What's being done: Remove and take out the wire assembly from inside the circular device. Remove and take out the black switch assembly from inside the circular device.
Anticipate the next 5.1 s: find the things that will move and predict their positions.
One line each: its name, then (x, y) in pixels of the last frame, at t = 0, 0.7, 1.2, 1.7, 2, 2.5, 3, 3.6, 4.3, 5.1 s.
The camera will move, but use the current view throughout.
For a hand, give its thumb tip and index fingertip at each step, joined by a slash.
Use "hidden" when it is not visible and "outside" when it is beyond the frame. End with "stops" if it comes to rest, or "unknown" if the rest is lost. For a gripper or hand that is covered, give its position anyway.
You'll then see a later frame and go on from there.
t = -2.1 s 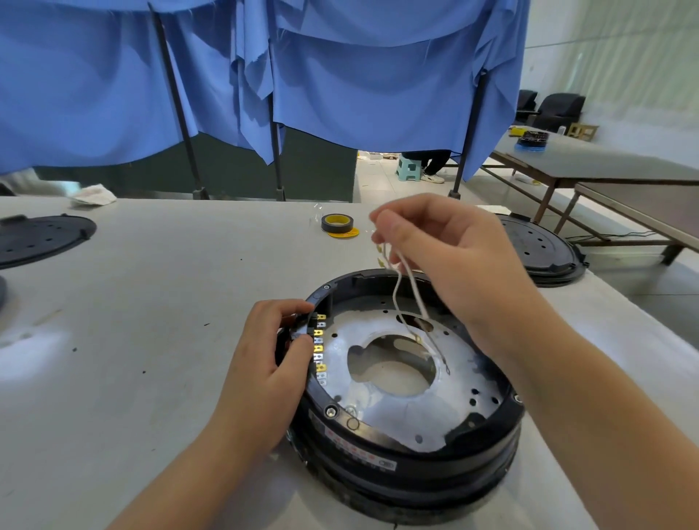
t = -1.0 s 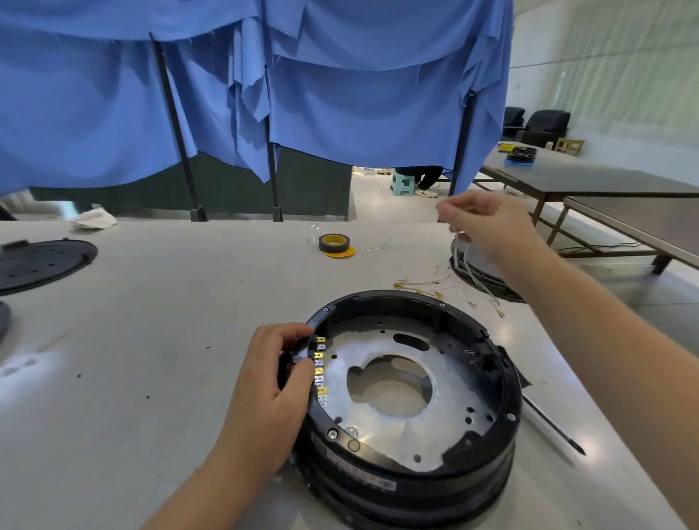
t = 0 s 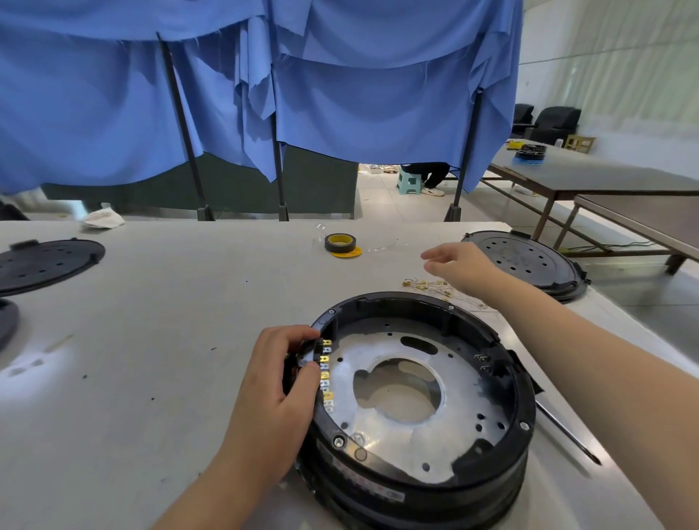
round black device with metal inner plate: (413, 413) (408, 416) (400, 414) (393, 415) (395, 418) (388, 416) (388, 416) (387, 416) stops
left hand: (309, 363)/(322, 333) (310, 353)/(317, 330) (300, 354)/(315, 330) (409, 349)/(428, 330) (478, 344)/(474, 361) (488, 328)/(485, 378) (481, 324)/(486, 377) (483, 330)/(483, 382) (397, 348)/(389, 295) (414, 349)/(401, 323)
right hand: (425, 262)/(419, 256) (399, 306)/(388, 307) (429, 313)/(416, 315) (452, 354)/(451, 293) (474, 367)/(461, 305) (480, 362)/(471, 302) (482, 361)/(472, 302) (484, 370)/(469, 302) (464, 351)/(479, 323) (459, 313)/(484, 334)

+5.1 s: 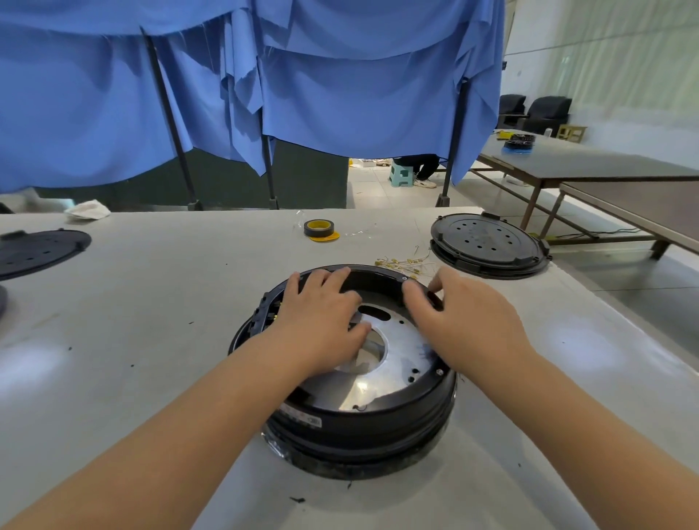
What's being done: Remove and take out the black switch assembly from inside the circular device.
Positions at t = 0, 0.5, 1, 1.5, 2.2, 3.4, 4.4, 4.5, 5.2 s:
small black socket-like switch block: hidden (444, 317) (440, 316) (441, 317) hidden (436, 296) (443, 288) (441, 288) (429, 286)
left hand: (372, 316)/(364, 295) (440, 287)/(425, 331) (438, 283)/(421, 318) (436, 286)/(425, 316) (472, 297)/(432, 318) (444, 265)/(431, 288) (449, 287)/(430, 282) (447, 292)/(432, 283) (412, 315)/(407, 278)
right hand: (407, 278)/(434, 298) (457, 288)/(428, 324) (454, 292)/(426, 320) (453, 295)/(431, 324) (449, 302)/(440, 336) (449, 299)/(415, 315) (444, 301)/(444, 341) (443, 298)/(423, 332) (422, 303)/(417, 286)

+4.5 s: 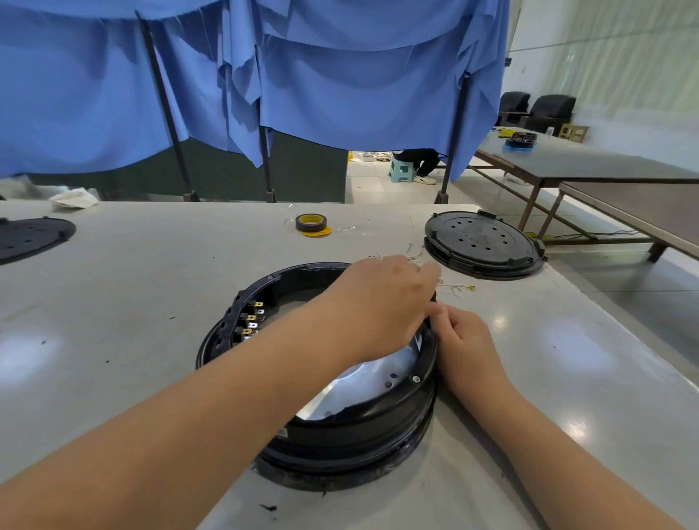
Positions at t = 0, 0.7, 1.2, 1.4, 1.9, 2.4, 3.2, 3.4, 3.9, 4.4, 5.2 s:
round black device with metal inner plate: (321, 375) (321, 374) (325, 374) (323, 372) (328, 372) (328, 373) (347, 372) (345, 372) (336, 379) (350, 370) (363, 373)
small black socket-like switch block: (429, 288) (416, 287) (447, 270) (457, 270) (449, 279) (424, 288) hidden hidden hidden hidden hidden
black rocker switch with metal prongs: (253, 307) (253, 307) (253, 307) (253, 307) (253, 307) (253, 307) (253, 307) (253, 307) (253, 307) (253, 307) (255, 346)
left hand: (435, 293)/(420, 284) (398, 316)/(395, 277) (392, 356)/(374, 305) (384, 346)/(374, 310) (246, 282)/(249, 265) (222, 300)/(237, 282) (240, 310)/(260, 293) (244, 311)/(262, 296) (244, 301)/(247, 286) (268, 319)/(278, 298) (260, 340)/(283, 299)
right hand: (431, 299)/(409, 334) (409, 304)/(404, 286) (436, 281)/(442, 269) (450, 277)/(452, 271) (439, 283)/(441, 274) (420, 284)/(433, 296) (302, 314)/(295, 318) (254, 340)/(272, 351) (249, 413)/(257, 376) (305, 412)/(303, 392) (277, 320)/(291, 344)

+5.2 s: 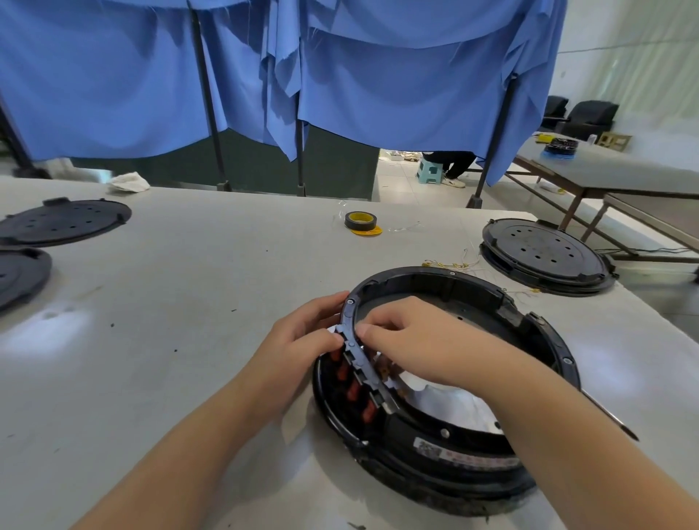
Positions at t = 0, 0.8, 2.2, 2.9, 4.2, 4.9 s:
left hand: (333, 342)/(358, 301) (340, 348)/(363, 300) (341, 348)/(368, 306) (343, 347)/(358, 303) (333, 349)/(359, 296) (337, 342)/(337, 356)
right hand: (355, 324)/(365, 349) (356, 314)/(373, 344) (354, 325)/(353, 334) (354, 317)/(379, 351) (347, 315)/(382, 356) (329, 321)/(359, 360)

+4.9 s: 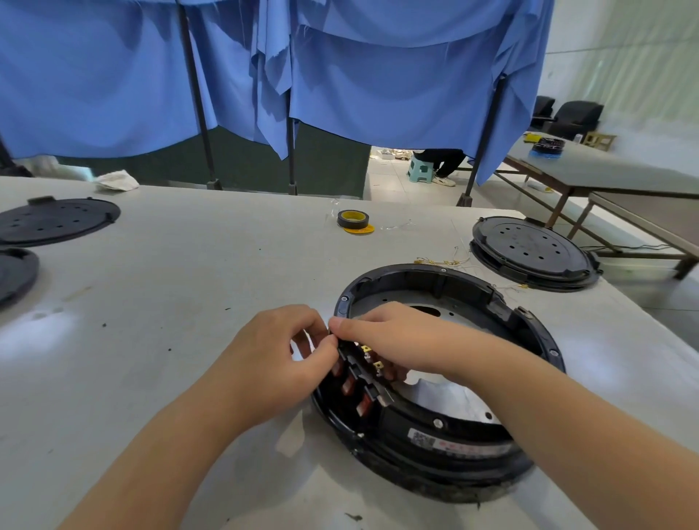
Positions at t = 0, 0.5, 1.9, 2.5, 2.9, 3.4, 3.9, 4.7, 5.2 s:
round black device with metal inner plate: (438, 381) (435, 380) (437, 381) (437, 381) (437, 380) (438, 379) (447, 377) (451, 386) (451, 387)
black rocker switch with metal prongs: (335, 346) (335, 345) (325, 346) (295, 333) stops
left hand: (332, 339)/(332, 353) (331, 336)/(330, 353) (333, 349)/(325, 352) (290, 323)/(287, 347) (297, 318)/(297, 307) (307, 295)/(317, 290) (378, 343)/(390, 317) (349, 374)/(345, 351) (351, 372)/(347, 375)
right hand: (324, 319)/(353, 357) (323, 319)/(350, 351) (325, 319)/(343, 358) (343, 328)/(375, 362) (348, 331)/(367, 360) (329, 380)/(365, 367) (355, 379)/(382, 396) (361, 403)/(365, 358) (370, 407)/(365, 357)

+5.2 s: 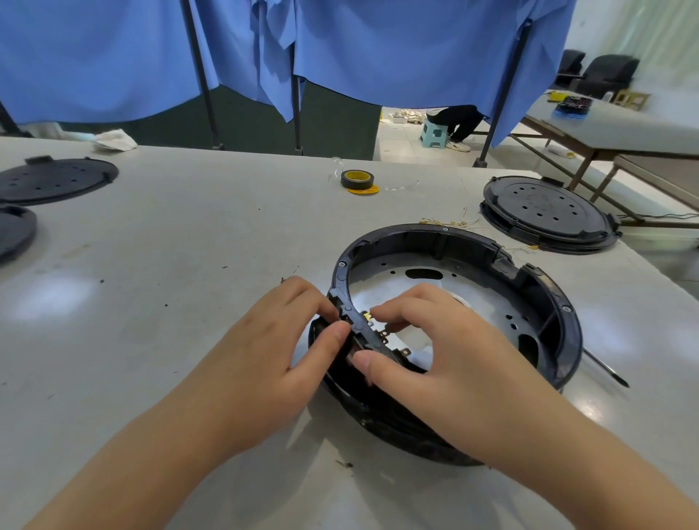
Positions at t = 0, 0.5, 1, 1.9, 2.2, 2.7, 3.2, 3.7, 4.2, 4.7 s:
left hand: (343, 325)/(341, 330) (344, 323)/(344, 325) (346, 317)/(349, 323) (344, 317)/(352, 323) (342, 317)/(354, 321) (344, 330)/(350, 330) (344, 341)/(342, 329) (346, 340)/(343, 326) (345, 340)/(338, 334) (344, 339)/(341, 333)
right hand: (359, 358)/(359, 311) (358, 355)/(358, 305) (359, 348)/(356, 320) (334, 263)/(383, 322) (318, 265)/(353, 327) (325, 271)/(343, 329) (344, 262)/(332, 285) (326, 267)/(352, 325) (325, 278)/(345, 329) (328, 271)/(349, 327)

